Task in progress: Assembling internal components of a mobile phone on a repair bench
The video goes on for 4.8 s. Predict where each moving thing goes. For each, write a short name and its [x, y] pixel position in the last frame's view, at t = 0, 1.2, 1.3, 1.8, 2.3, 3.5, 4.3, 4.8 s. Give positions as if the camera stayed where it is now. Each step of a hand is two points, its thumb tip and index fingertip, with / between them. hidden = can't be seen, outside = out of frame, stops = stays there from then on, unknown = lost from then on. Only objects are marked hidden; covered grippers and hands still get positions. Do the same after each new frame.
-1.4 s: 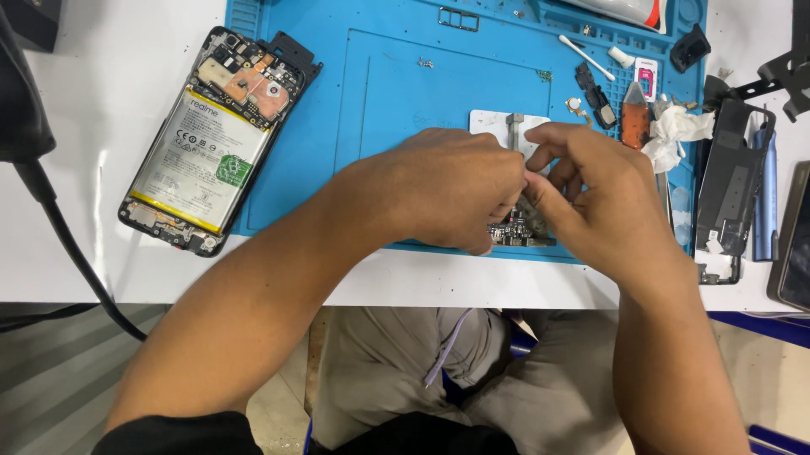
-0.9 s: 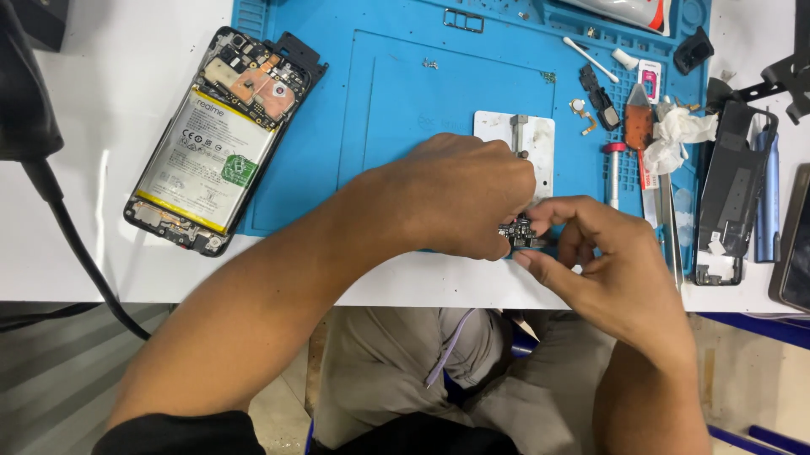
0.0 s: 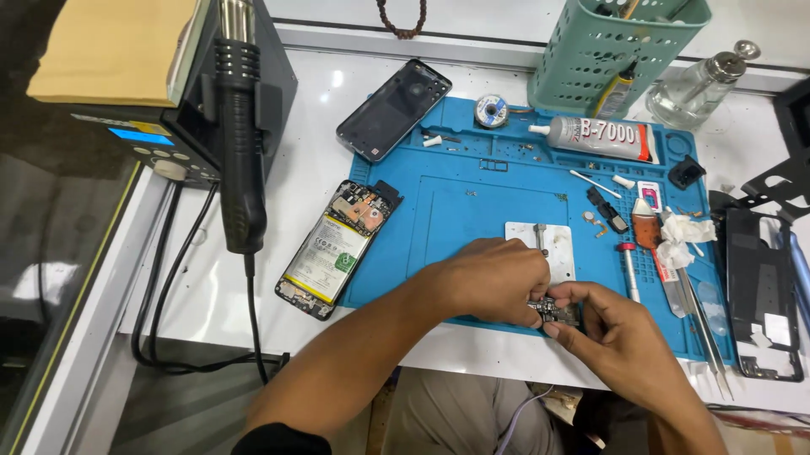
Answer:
small black phone charging-port circuit board: [551, 311] [582, 277] [583, 278] [583, 285] [559, 310] [546, 314] stops
left hand: [532, 322]/[514, 307] [562, 293]/[600, 254] [562, 296]/[607, 258] [571, 277]/[579, 277] [547, 298]/[553, 305] [539, 292]/[538, 303] [533, 292]/[535, 304] [540, 300]/[523, 311]
right hand: [549, 328]/[547, 294] [584, 291]/[577, 288] [584, 288]/[576, 293] [597, 297]/[581, 295] [581, 304]/[565, 299] [570, 320]/[562, 307] stops

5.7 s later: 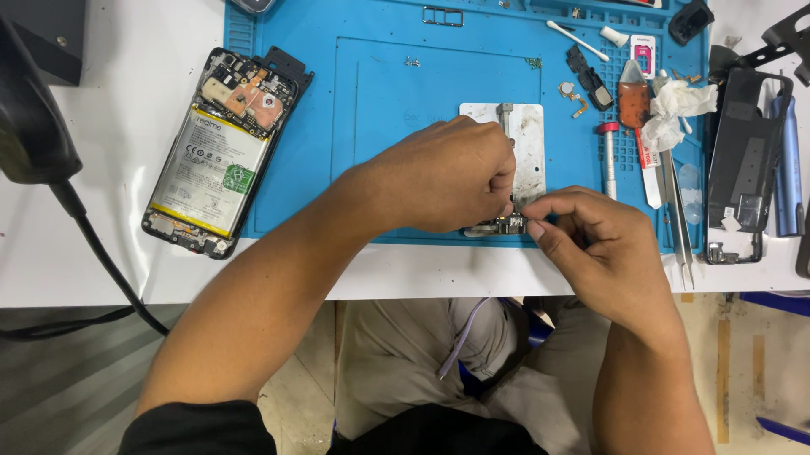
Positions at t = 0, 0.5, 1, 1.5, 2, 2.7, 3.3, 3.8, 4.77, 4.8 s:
left hand: [496, 199]/[478, 220] [492, 198]/[485, 222] [500, 206]/[479, 224] [500, 204]/[479, 225] [489, 202]/[491, 227] [473, 139]/[495, 153] [510, 209]/[494, 184] [500, 251]/[531, 157] [499, 232]/[519, 176] [499, 232]/[519, 177]
right hand: [533, 224]/[527, 215] [535, 227]/[528, 204] [505, 245]/[510, 196] [508, 238]/[510, 206] [508, 241]/[512, 212] [508, 239]/[511, 211] [509, 239]/[512, 205] [512, 239]/[525, 158] [516, 231]/[540, 172] [516, 231]/[540, 172]

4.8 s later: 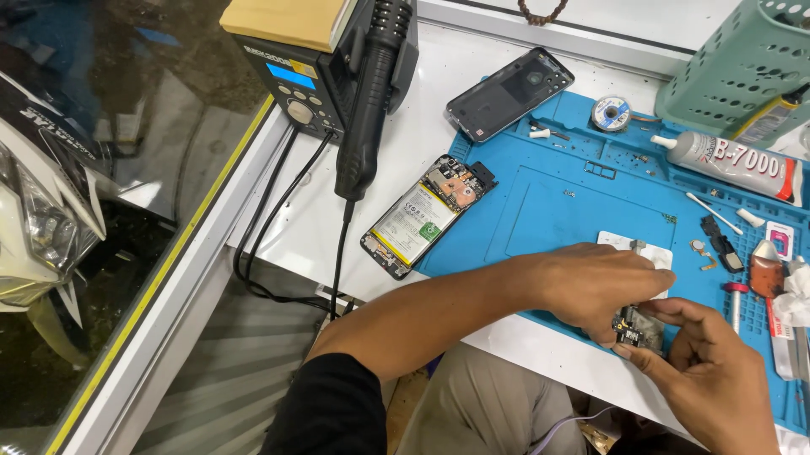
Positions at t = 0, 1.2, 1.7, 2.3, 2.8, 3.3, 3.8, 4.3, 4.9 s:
left hand: [610, 343]/[640, 301] [608, 341]/[644, 287] [613, 347]/[639, 288] [614, 347]/[641, 284] [612, 346]/[653, 276] [610, 350]/[654, 276] [606, 352]/[650, 276] [607, 346]/[641, 286] [608, 346]/[636, 290]
right hand: [626, 350]/[660, 306] [636, 305]/[639, 310] [640, 302]/[641, 311] [632, 296]/[639, 317] [636, 297]/[638, 314] [636, 296]/[636, 310] [633, 299]/[632, 308] [636, 300]/[639, 314] [643, 300]/[639, 312]

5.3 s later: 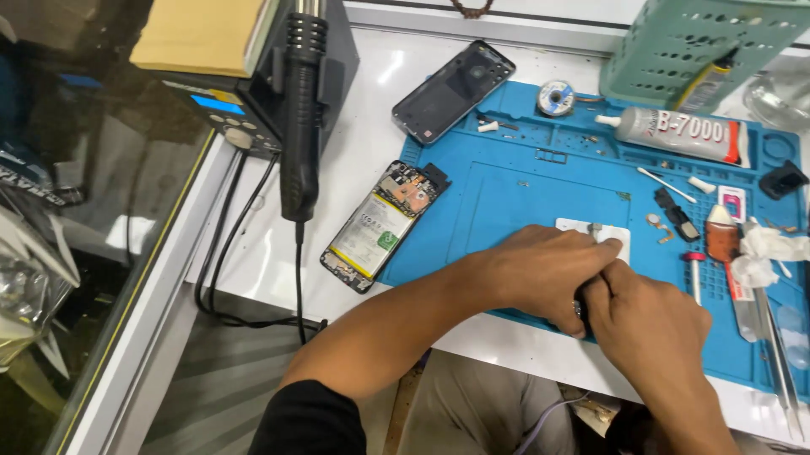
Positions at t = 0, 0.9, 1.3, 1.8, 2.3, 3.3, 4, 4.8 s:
small black phone charging-port circuit board: [578, 307] [595, 316] [595, 316] [595, 316] [595, 316] [586, 310] stops
left hand: [575, 328]/[603, 264] [589, 283]/[574, 278] [570, 272]/[574, 288] [583, 280]/[573, 281] [582, 303]/[547, 288] [570, 313]/[547, 312] [555, 311]/[535, 307] [549, 313]/[541, 301]
right hand: [604, 279]/[607, 287] [671, 326]/[689, 336] [695, 350]/[708, 364] [720, 371]/[737, 388] outside outside outside outside

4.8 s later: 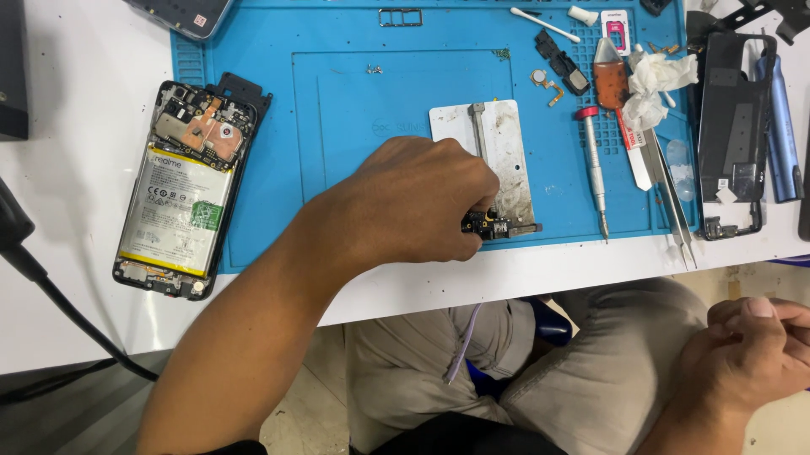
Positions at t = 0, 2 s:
small black phone charging-port circuit board: [494, 225] [563, 184]
left hand: [452, 231]/[439, 223] [565, 107]/[501, 155]
right hand: [755, 307]/[756, 320] [580, 334]/[571, 337]

